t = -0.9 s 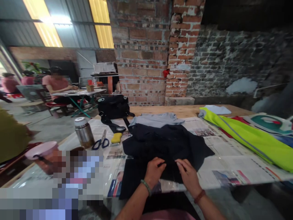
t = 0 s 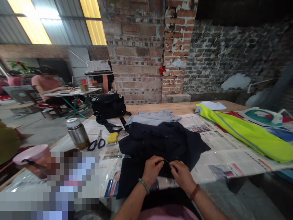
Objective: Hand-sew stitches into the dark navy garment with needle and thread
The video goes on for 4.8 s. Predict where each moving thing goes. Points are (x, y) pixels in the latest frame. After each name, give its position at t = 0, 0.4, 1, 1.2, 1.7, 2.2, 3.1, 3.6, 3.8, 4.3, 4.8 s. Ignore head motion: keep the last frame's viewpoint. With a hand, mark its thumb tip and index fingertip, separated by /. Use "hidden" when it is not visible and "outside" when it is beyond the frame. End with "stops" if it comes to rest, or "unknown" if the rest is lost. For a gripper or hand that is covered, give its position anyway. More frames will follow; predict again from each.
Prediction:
sewing needle with thread: (167, 161) (167, 159) (165, 156) (165, 158) (168, 153) (175, 144) (201, 105) (184, 128) (172, 158) (169, 152) (166, 156)
left hand: (163, 162)/(166, 161) (167, 165)/(171, 165) (164, 163)/(169, 163) (164, 163)/(169, 163) (163, 162)/(165, 162) (162, 160)/(164, 161) stops
right hand: (173, 167)/(168, 167) (172, 164)/(168, 164) (167, 155)/(164, 156) (167, 159)/(166, 160) (169, 147)/(169, 150) (179, 134)/(180, 135) (205, 102)/(206, 101) (185, 129)/(184, 129) (175, 159)/(174, 163) (173, 152)/(168, 153) (170, 153)/(165, 156)

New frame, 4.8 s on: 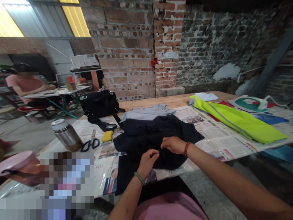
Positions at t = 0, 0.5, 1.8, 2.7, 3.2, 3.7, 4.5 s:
sewing needle with thread: (162, 150) (161, 149) (159, 155) (157, 154) (158, 154) (161, 144) (175, 105)
right hand: (165, 147)/(161, 150) (162, 145)/(156, 146) (161, 155)/(161, 156) (161, 155)/(157, 156) (160, 154)/(158, 155) (163, 141)/(163, 141) (177, 102)/(179, 102)

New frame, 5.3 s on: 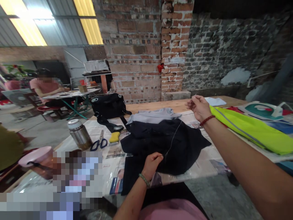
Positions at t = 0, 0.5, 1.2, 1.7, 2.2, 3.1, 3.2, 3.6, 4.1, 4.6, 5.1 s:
sewing needle with thread: (189, 101) (167, 162) (165, 160) (164, 160) (164, 158) (162, 157) (163, 157) (163, 157) (164, 158) (164, 159) (165, 161)
right hand: (192, 97)/(194, 98) (170, 165)/(168, 169) (168, 161)/(166, 168) (180, 148)/(177, 144) (178, 155)/(175, 157) (163, 135)/(158, 126) (172, 139)/(166, 134) (168, 155)/(166, 155) (188, 157)/(182, 158) (164, 142)/(165, 143) (168, 135)/(169, 138)

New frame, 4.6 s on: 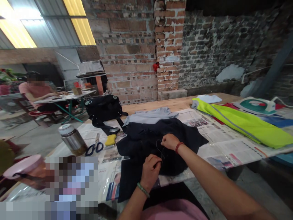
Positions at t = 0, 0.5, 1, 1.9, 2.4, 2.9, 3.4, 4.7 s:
sewing needle with thread: (162, 161) (162, 162) (161, 159) (161, 156) (165, 162) (161, 154) (161, 150) (177, 111)
left hand: (158, 162)/(163, 162) (159, 162)/(164, 162) (158, 161)/(162, 161) (156, 164)/(159, 157) (160, 164)/(163, 164) (157, 156)/(161, 155) (159, 161)/(160, 160) (160, 161)/(160, 166)
right hand: (161, 144)/(163, 144) (164, 136)/(166, 139) (193, 159)/(192, 152) (163, 152)/(162, 155) (171, 164)/(167, 158) (163, 153)/(161, 154) (163, 145)/(163, 148) (177, 107)/(178, 108)

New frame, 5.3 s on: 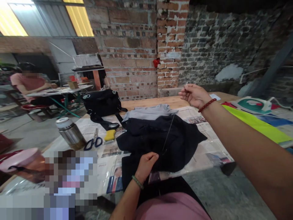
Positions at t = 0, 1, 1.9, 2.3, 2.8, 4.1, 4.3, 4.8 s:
sewing needle with thread: (186, 86) (160, 151) (158, 157) (160, 151) (158, 155) (174, 104) (175, 103) (174, 108)
right hand: (185, 88)/(186, 87) (163, 148)/(160, 151) (160, 150)/(153, 148) (165, 149)/(159, 147) (160, 154)/(159, 157) (173, 105)/(174, 105) (175, 101)/(176, 101) (175, 107)/(175, 106)

